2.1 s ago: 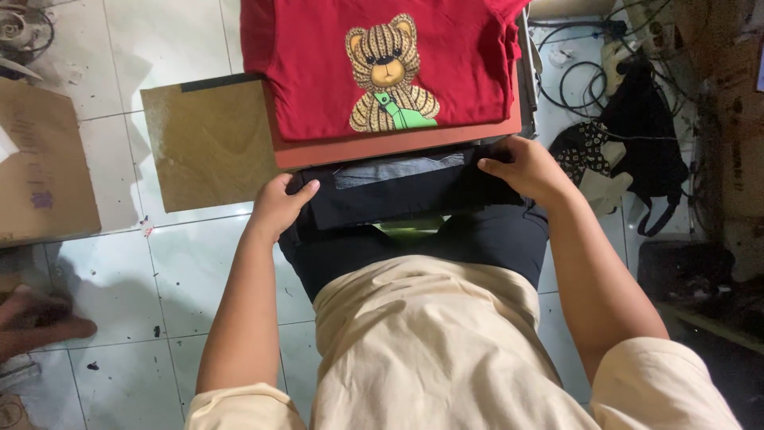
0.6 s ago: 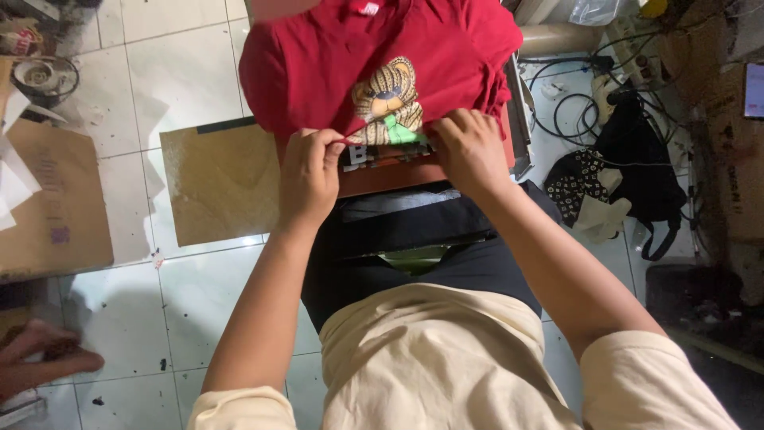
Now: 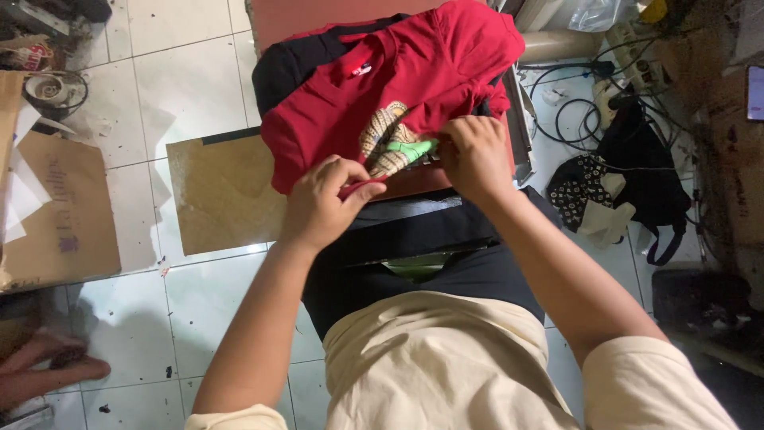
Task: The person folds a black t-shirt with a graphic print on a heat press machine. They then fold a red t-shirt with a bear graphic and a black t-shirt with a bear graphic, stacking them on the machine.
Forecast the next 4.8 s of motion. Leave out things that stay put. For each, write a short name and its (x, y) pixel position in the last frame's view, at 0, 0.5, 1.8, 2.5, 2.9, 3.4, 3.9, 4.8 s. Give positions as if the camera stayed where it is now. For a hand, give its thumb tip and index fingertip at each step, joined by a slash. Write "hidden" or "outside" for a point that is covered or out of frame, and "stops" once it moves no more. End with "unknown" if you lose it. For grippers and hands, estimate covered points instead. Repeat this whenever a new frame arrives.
red t-shirt with striped teddy bear: (388, 102) (391, 135) (390, 134) (390, 135) (392, 163) (392, 144) (392, 144) (398, 219)
left hand: (381, 187)/(365, 177) (301, 190)/(297, 180) (319, 192)/(324, 179) (305, 177)/(308, 168) (308, 212)/(313, 192) (303, 159)/(284, 149) (291, 157)/(288, 160) (304, 218)/(303, 234)
right hand: (444, 146)/(441, 131) (480, 185)/(486, 162) (478, 156)/(476, 150) (481, 137)/(484, 131) (479, 178)/(483, 153) (482, 128)/(502, 123) (485, 121)/(503, 109) (486, 195)/(499, 191)

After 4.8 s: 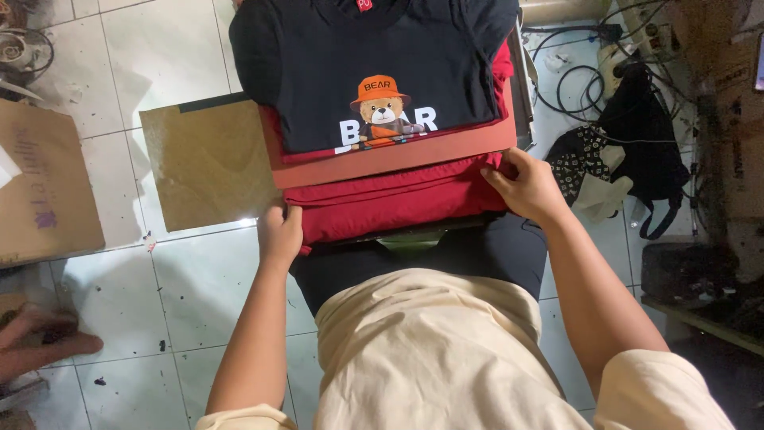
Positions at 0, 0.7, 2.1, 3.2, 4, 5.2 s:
red t-shirt with striped teddy bear: (396, 201) (406, 205) (409, 218) stops
black t-shirt with orange-hat bear: (380, 74) (380, 74) (378, 103) (388, 120) (386, 115) (399, 206)
left hand: (298, 201)/(297, 217) (381, 214)/(380, 192) (292, 171)/(307, 161) (302, 96)/(284, 101) (357, 158)/(343, 127) (349, 240)/(345, 224)
right hand: (487, 175)/(500, 171) (442, 206)/(442, 188) (473, 157)/(469, 137) (471, 93)/(489, 88) (468, 132)/(471, 123) (471, 223)/(469, 187)

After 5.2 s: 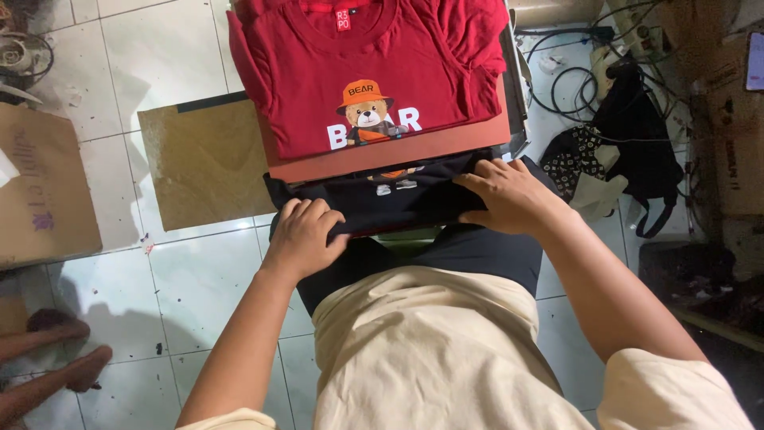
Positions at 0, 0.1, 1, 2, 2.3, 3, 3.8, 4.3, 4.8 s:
red t-shirt with orange-hat bear: (372, 78) (372, 78) (372, 75) (375, 103) (375, 121) (376, 111) (378, 107) (379, 113) (390, 194)
left hand: (344, 236)/(339, 220) (360, 235)/(347, 212) (347, 153)/(338, 145) (301, 165)/(292, 159) (285, 157)/(282, 154) (288, 91)/(275, 93) (319, 145)/(320, 122) (294, 151)/(306, 138) (321, 225)/(320, 219)
right hand: (466, 218)/(464, 182) (446, 215)/(449, 180) (438, 137)/(441, 126) (467, 135)/(471, 128) (475, 131)/(476, 118) (459, 80)/(475, 70) (454, 116)/(456, 108) (468, 131)/(470, 118) (480, 209)/(486, 192)

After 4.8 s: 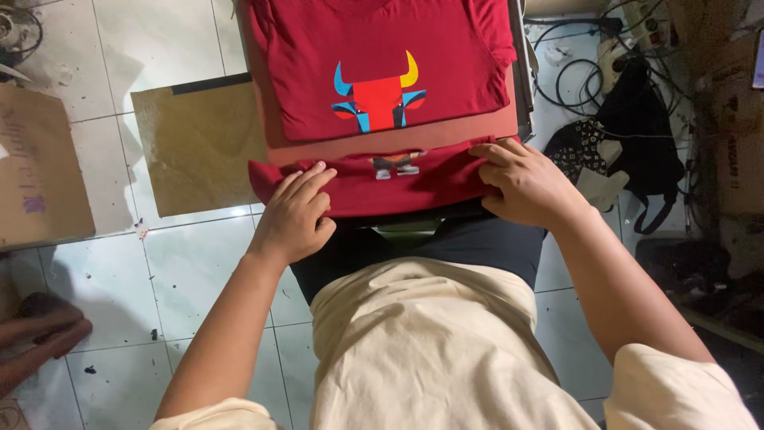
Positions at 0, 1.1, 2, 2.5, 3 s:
red t-shirt with orange-hat bear: (394, 183) (402, 199) stops
red t-shirt with bull graphic: (382, 69) (382, 69) (382, 64) (379, 64) (378, 49)
left hand: (323, 214)/(322, 207) (348, 179)/(347, 164) (327, 151)/(321, 135) (290, 151)/(293, 139) (258, 110)/(251, 91)
right hand: (485, 199)/(492, 182) (458, 155)/(465, 148) (471, 126)/(474, 110) (487, 127)/(484, 117) (498, 111)/(489, 100)

